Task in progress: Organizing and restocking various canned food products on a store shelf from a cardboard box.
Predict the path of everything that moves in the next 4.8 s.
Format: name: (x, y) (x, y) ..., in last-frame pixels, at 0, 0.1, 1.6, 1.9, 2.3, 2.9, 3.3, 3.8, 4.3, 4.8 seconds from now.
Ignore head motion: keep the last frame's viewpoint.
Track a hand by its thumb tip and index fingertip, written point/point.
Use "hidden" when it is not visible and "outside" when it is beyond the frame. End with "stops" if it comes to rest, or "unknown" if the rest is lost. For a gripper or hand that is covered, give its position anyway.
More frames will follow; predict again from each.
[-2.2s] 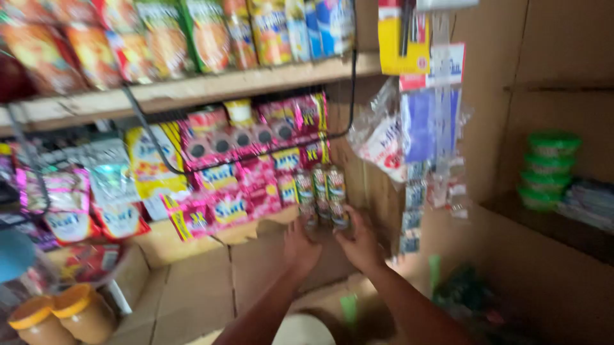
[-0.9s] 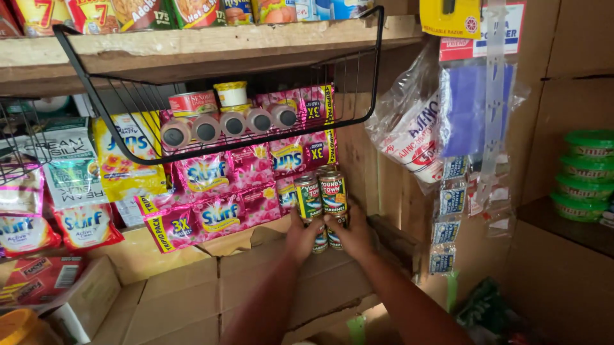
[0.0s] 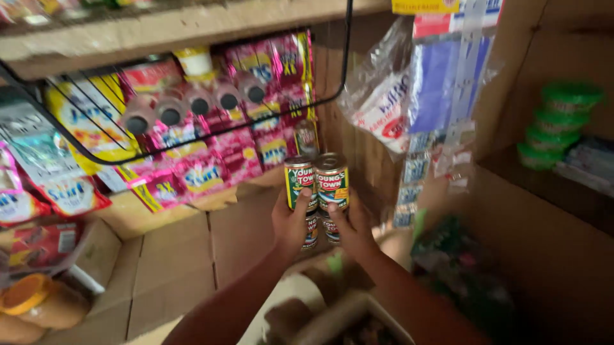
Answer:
stack of two green Young's Town sardine cans: (302, 199) (310, 221) outside hidden hidden hidden hidden hidden hidden hidden
stack of two Young's Town sardine cans: (332, 196) (343, 219) outside outside hidden hidden hidden hidden hidden hidden
Young's Town sardine can: (306, 137) (306, 137) (306, 137) (306, 137) (306, 137) (306, 137) (306, 137) (304, 136) (309, 159) (284, 216)
Young's Town sardine can: (309, 167) (309, 167) (309, 167) (309, 167) (309, 167) (309, 167) (309, 167) (313, 170) (316, 192) (322, 207)
left hand: (305, 191)/(301, 181) (312, 215)/(310, 204) outside outside (351, 315)/(353, 306) (311, 175)/(285, 155) (315, 144)/(278, 132) (318, 148)/(292, 139) (326, 168)/(310, 154) (309, 213)/(286, 189)
right hand: (331, 206)/(335, 188) (342, 232)/(347, 210) outside outside (349, 298)/(353, 283) (326, 175)/(329, 164) (328, 172)/(332, 158) (323, 170)/(339, 151) (308, 190)/(317, 165) (312, 209)/(321, 183)

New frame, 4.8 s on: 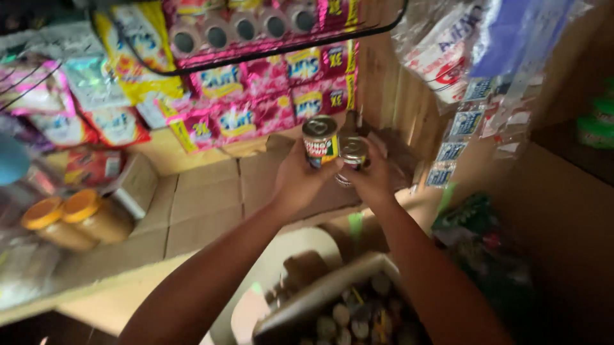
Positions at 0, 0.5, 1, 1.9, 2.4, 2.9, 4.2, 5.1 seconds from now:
Young's Town sardine can: (320, 142) (301, 289) outside hidden hidden hidden hidden hidden
Young's Town sardine can: (352, 159) (339, 306) outside hidden hidden hidden hidden hidden
left hand: (339, 161)/(317, 138) (321, 313)/(313, 283) outside outside (255, 231)/(257, 184) outside outside (271, 279)/(273, 182)
right hand: (339, 166)/(351, 140) (336, 327)/(343, 286) outside outside (289, 213)/(281, 181) outside outside (336, 244)/(334, 201)

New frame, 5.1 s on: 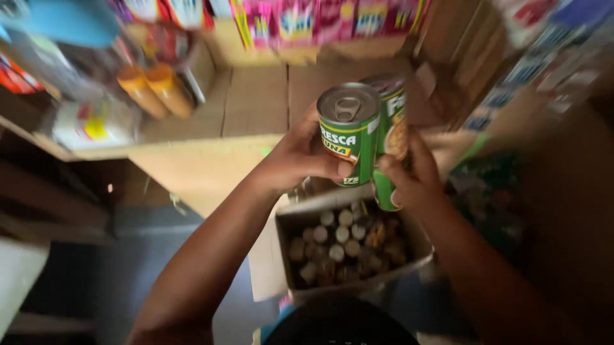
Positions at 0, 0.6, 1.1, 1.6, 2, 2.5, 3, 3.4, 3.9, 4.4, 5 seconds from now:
green Fresca tuna can: (347, 132) (306, 225) (297, 235) (298, 245) (297, 237) hidden hidden hidden hidden hidden hidden
stack of two green Fresca tuna cans: (389, 142) (327, 260) (316, 261) (320, 247) (317, 241) hidden hidden hidden hidden hidden hidden
left hand: (345, 169)/(351, 96) (309, 240)/(306, 211) (304, 244)/(288, 230) (305, 252)/(285, 237) (302, 246)/(284, 233) (298, 187)/(297, 183) (330, 0)/outside unknown
right hand: (384, 160)/(389, 124) (304, 258)/(310, 234) (299, 263)/(307, 251) (312, 249)/(317, 237) (313, 242)/(315, 228) (298, 185)/(296, 176) outside unknown

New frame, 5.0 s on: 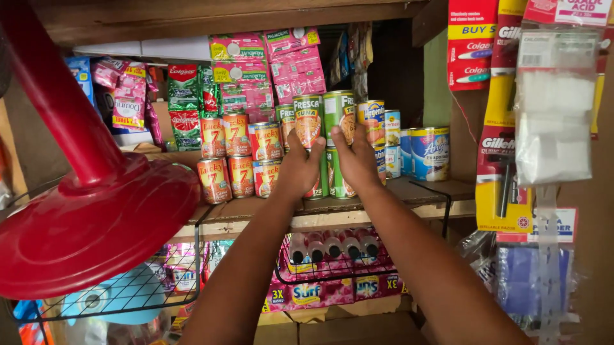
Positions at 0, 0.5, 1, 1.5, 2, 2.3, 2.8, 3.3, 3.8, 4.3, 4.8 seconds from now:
stack of two green Fresca tuna cans: (310, 144) (321, 141) (338, 190) outside outside outside outside outside outside stops
stack of two green Fresca tuna cans: (341, 144) (355, 144) (390, 191) outside outside outside outside outside outside stops
left hand: (322, 142)/(294, 130) (328, 125)/(305, 130) (345, 183)/(330, 165) outside outside outside outside outside outside outside (312, 209)/(303, 191)
right hand: (335, 129)/(346, 126) (351, 130)/(359, 123) (402, 185)/(398, 155) outside outside outside outside outside outside outside (311, 221)/(311, 188)

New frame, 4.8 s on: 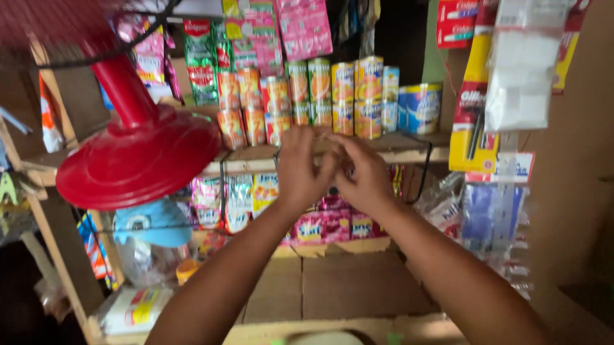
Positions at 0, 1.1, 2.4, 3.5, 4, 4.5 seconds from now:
yellow Argentina meat can: (368, 79) (373, 78) (341, 133) outside outside hidden
yellow Argentina meat can: (368, 119) (373, 125) (393, 121) outside outside outside
left hand: (334, 153)/(327, 137) (369, 120)/(352, 95) (348, 134)/(339, 110) outside outside outside
right hand: (333, 165)/(333, 135) (358, 108)/(386, 95) (401, 131)/(406, 110) outside outside outside/(349, 339)

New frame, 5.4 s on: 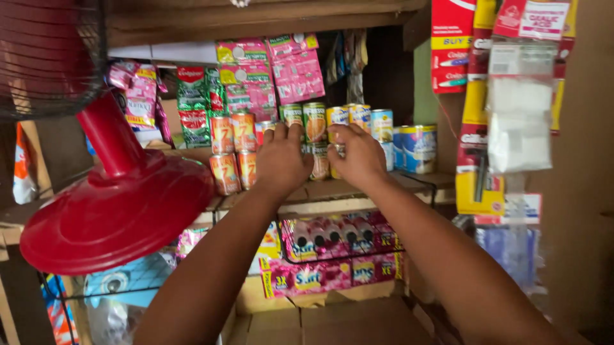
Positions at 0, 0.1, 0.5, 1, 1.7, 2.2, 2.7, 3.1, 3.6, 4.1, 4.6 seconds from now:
green and yellow Fresca tuna can: (292, 119) (292, 119) (292, 119) (300, 114) (345, 120) (343, 124) (356, 116) (362, 133) (395, 324) outside outside
green Fresca tuna can: (315, 122) (315, 122) (315, 122) (315, 122) (315, 122) (315, 122) (325, 108) (325, 128) (359, 314) outside outside
left hand: (309, 157)/(300, 129) (310, 152)/(302, 124) (318, 122)/(311, 92) (322, 119)/(313, 95) (336, 102)/(328, 99) (311, 125)/(296, 96) (335, 117)/(321, 81) (331, 121)/(309, 86) (364, 322)/(351, 281) outside outside
right hand: (329, 149)/(328, 130) (335, 143)/(334, 124) (346, 144)/(349, 114) (339, 148)/(347, 113) (332, 139)/(359, 98) (333, 142)/(357, 99) (338, 129)/(370, 90) (345, 147)/(378, 103) outside/(402, 299) outside outside

